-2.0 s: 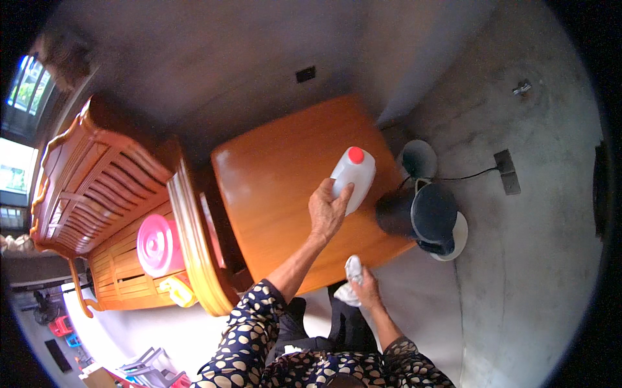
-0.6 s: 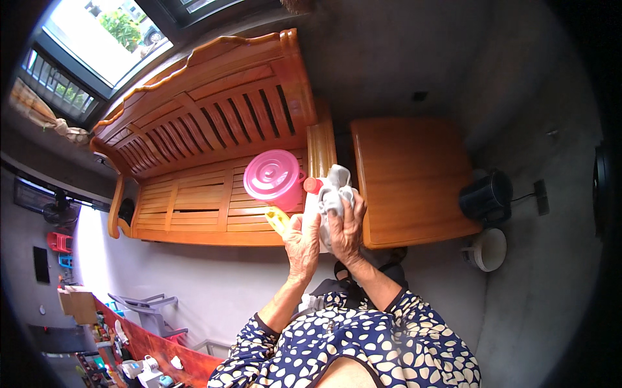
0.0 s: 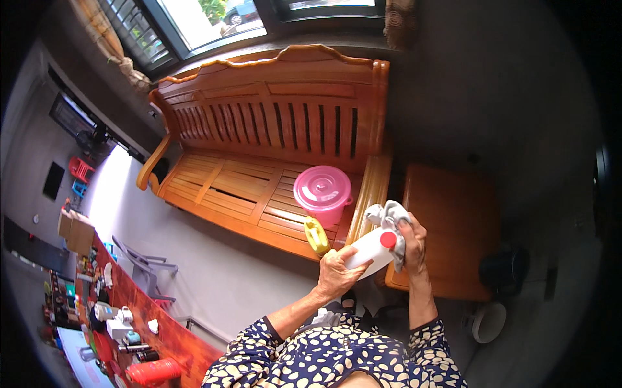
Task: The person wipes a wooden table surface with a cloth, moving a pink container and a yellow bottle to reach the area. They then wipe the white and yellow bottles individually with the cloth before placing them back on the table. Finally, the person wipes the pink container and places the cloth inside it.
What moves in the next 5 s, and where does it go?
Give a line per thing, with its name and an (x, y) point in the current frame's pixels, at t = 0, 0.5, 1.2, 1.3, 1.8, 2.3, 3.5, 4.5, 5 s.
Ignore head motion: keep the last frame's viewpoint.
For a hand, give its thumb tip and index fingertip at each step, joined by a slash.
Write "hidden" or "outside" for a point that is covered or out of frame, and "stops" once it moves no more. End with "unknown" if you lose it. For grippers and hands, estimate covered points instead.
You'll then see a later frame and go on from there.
white plastic jug with red cap: (370, 252) (371, 252) (361, 218) (362, 219) (376, 234) (374, 217) (371, 268) (373, 257) (357, 249)
light grey cloth: (391, 221) (395, 222) (380, 217) (386, 212) (399, 238) (406, 232) (382, 239) (377, 235) (370, 216)
left hand: (368, 260)/(360, 252) (367, 262)/(357, 257) (360, 228)/(354, 230) (361, 230)/(355, 231) (357, 235)/(352, 229) (346, 200)/(327, 187) (371, 229)/(355, 216) (371, 232)/(363, 224) (352, 218)/(342, 217)
right hand: (402, 222)/(392, 217) (408, 223)/(397, 225) (361, 243)/(382, 224) (370, 231)/(389, 214) (406, 227)/(392, 220) (409, 230)/(406, 215) (378, 262)/(375, 245) (373, 216)/(373, 213) (363, 240)/(366, 218)

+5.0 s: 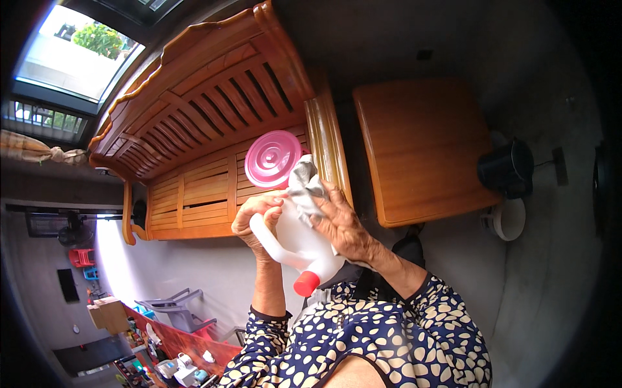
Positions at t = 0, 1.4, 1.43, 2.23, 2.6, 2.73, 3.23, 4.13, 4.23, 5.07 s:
white plastic jug with red cap: (303, 239) (313, 165) (312, 164) (317, 177) (313, 179) (311, 182) (309, 207) (293, 194) (291, 195) (282, 201)
light grey cloth: (306, 190) (376, 175) (378, 174) (376, 144) (377, 152) (371, 144) (359, 218) (348, 169) (340, 168) (316, 168)
left hand: (280, 207)/(271, 210) (340, 209)/(292, 186) (334, 201)/(291, 183) (326, 217)/(292, 186) (327, 220)/(288, 186) (331, 220)/(284, 187) (333, 236)/(276, 211) (320, 229)/(264, 207) (319, 229)/(263, 206) (310, 230)/(259, 211)
right hand: (310, 220)/(304, 194) (367, 186)/(360, 169) (365, 187)/(361, 168) (385, 159)/(370, 133) (357, 189)/(367, 158) (353, 173)/(362, 141) (330, 210)/(338, 174) (330, 178)/(344, 148) (316, 189)/(327, 159) (316, 172)/(319, 147)

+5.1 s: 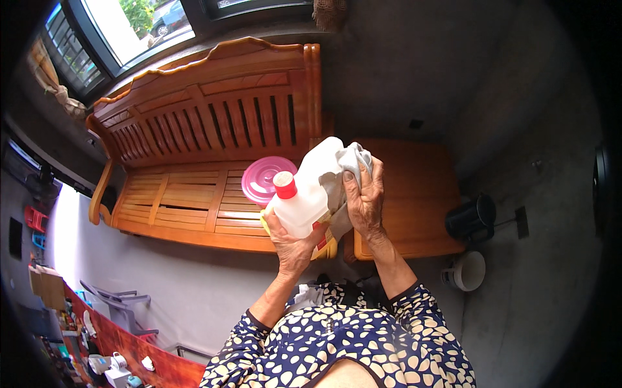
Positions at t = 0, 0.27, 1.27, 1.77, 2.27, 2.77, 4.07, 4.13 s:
white plastic jug with red cap: (307, 194) (314, 196) (326, 221) (331, 207) (329, 208) (342, 212) (352, 218) (352, 218)
light grey cloth: (347, 170) (360, 172) (355, 173) (370, 189) (373, 224) (395, 224) (396, 256) (399, 252)
left hand: (324, 224)/(283, 199) (330, 227)/(287, 199) (343, 241)/(309, 207) (341, 241)/(304, 204) (329, 242)/(297, 203) (329, 250)/(318, 211) (333, 249)/(329, 207) (334, 250)/(329, 207)
right hand: (347, 173)/(352, 155) (368, 159)/(372, 147) (349, 199)/(349, 178) (382, 170)/(368, 168) (379, 214)/(377, 199) (403, 181)/(371, 180) (389, 229)/(373, 231) (396, 228)/(382, 229)

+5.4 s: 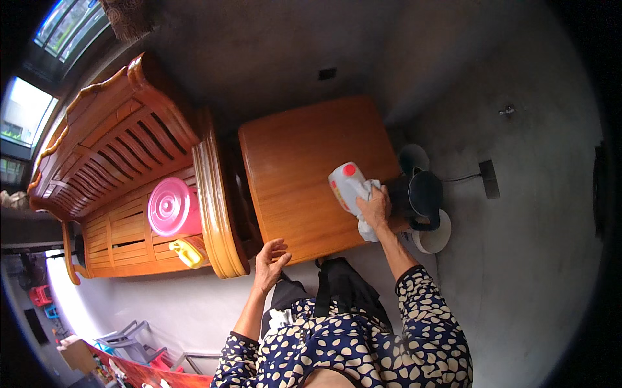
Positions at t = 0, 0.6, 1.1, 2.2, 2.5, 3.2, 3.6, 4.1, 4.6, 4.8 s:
white plastic jug with red cap: (349, 188) (367, 152) stops
light grey cloth: (368, 213) (376, 180) (386, 161) (267, 262) (203, 250) (169, 252) (176, 265) (187, 238) (214, 251) (212, 240)
yellow detergent pump bottle: (188, 252) (188, 252) (188, 252) (187, 258) (165, 274) (158, 283) (164, 283) (167, 282) (196, 269) (198, 269)
left hand: (290, 254)/(283, 239) (300, 247)/(293, 236) (275, 247)/(265, 241) (195, 261)/(197, 263) (174, 279)/(178, 282) (151, 287)/(172, 290) (152, 284)/(171, 286) (172, 283)/(179, 287) (208, 278)/(207, 281) (209, 279)/(207, 281)
right hand: (358, 198)/(365, 186) (379, 154)/(388, 149) (378, 166)/(390, 153) (260, 262)/(267, 252) (201, 244)/(202, 236) (176, 272)/(161, 260) (188, 291)/(173, 278) (184, 250)/(179, 231) (214, 258)/(208, 245) (211, 248)/(206, 237)

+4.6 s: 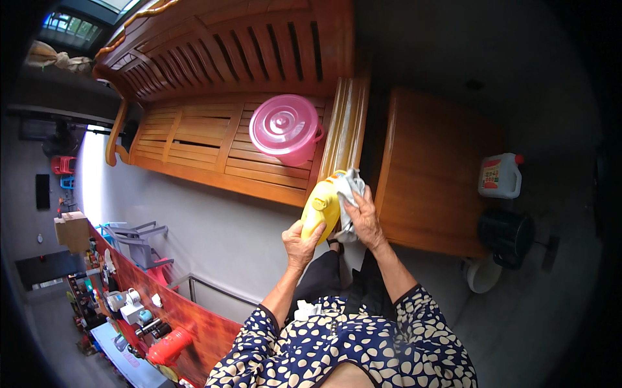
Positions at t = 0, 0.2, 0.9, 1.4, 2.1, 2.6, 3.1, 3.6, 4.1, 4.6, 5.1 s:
light grey cloth: (348, 196) (348, 183) (331, 183) (335, 191) (351, 197) (348, 188) (343, 200) (360, 187) (341, 199) (351, 213) (350, 202)
yellow detergent pump bottle: (322, 208) (321, 208) (320, 217) (319, 218) (322, 212) (327, 218) (324, 225) (328, 217) (324, 220) (332, 219) (341, 221)
left hand: (322, 222)/(316, 225) (321, 224)/(314, 225) (328, 231)/(316, 230) (334, 232)/(318, 232) (332, 229)/(320, 224) (333, 240)/(316, 239) (336, 249)/(322, 248) (338, 244)/(322, 245) (337, 239)/(320, 237) (351, 245)/(331, 244) (351, 246)/(331, 243)
right hand: (344, 203)/(342, 187) (344, 192)/(340, 177) (337, 202)/(326, 188) (343, 207)/(330, 195) (350, 209)/(347, 192) (342, 178)/(341, 173) (347, 207)/(342, 197) (356, 182)/(354, 181) (348, 204)/(341, 192) (364, 226)/(352, 219) (350, 202)/(344, 197)

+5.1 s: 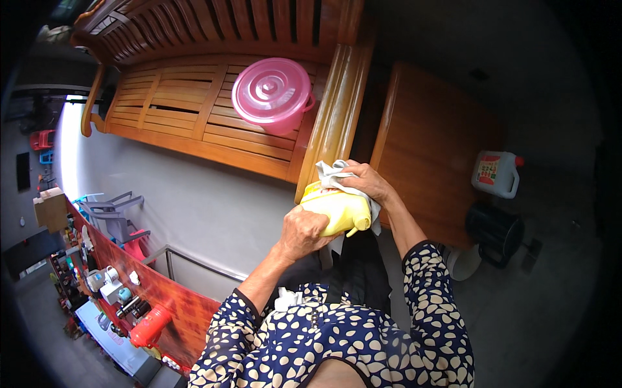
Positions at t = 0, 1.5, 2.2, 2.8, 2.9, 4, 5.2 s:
light grey cloth: (340, 182) (353, 178) (369, 196) (405, 241) (401, 240) (434, 189) (393, 199)
yellow detergent pump bottle: (335, 210) (340, 169) (343, 190) (351, 268) (350, 270) (324, 191) (294, 159)
left hand: (340, 232)/(319, 229) (344, 219)/(340, 185) (321, 221)/(312, 148) (338, 285)/(347, 218) (339, 286)/(347, 221) (325, 246)/(291, 194) (295, 225)/(273, 162)
right hand: (341, 183)/(334, 177) (336, 190)/(354, 168) (363, 221)/(364, 191) (390, 299)/(396, 271) (383, 299)/(394, 270) (395, 212)/(418, 188) (371, 221)/(402, 176)

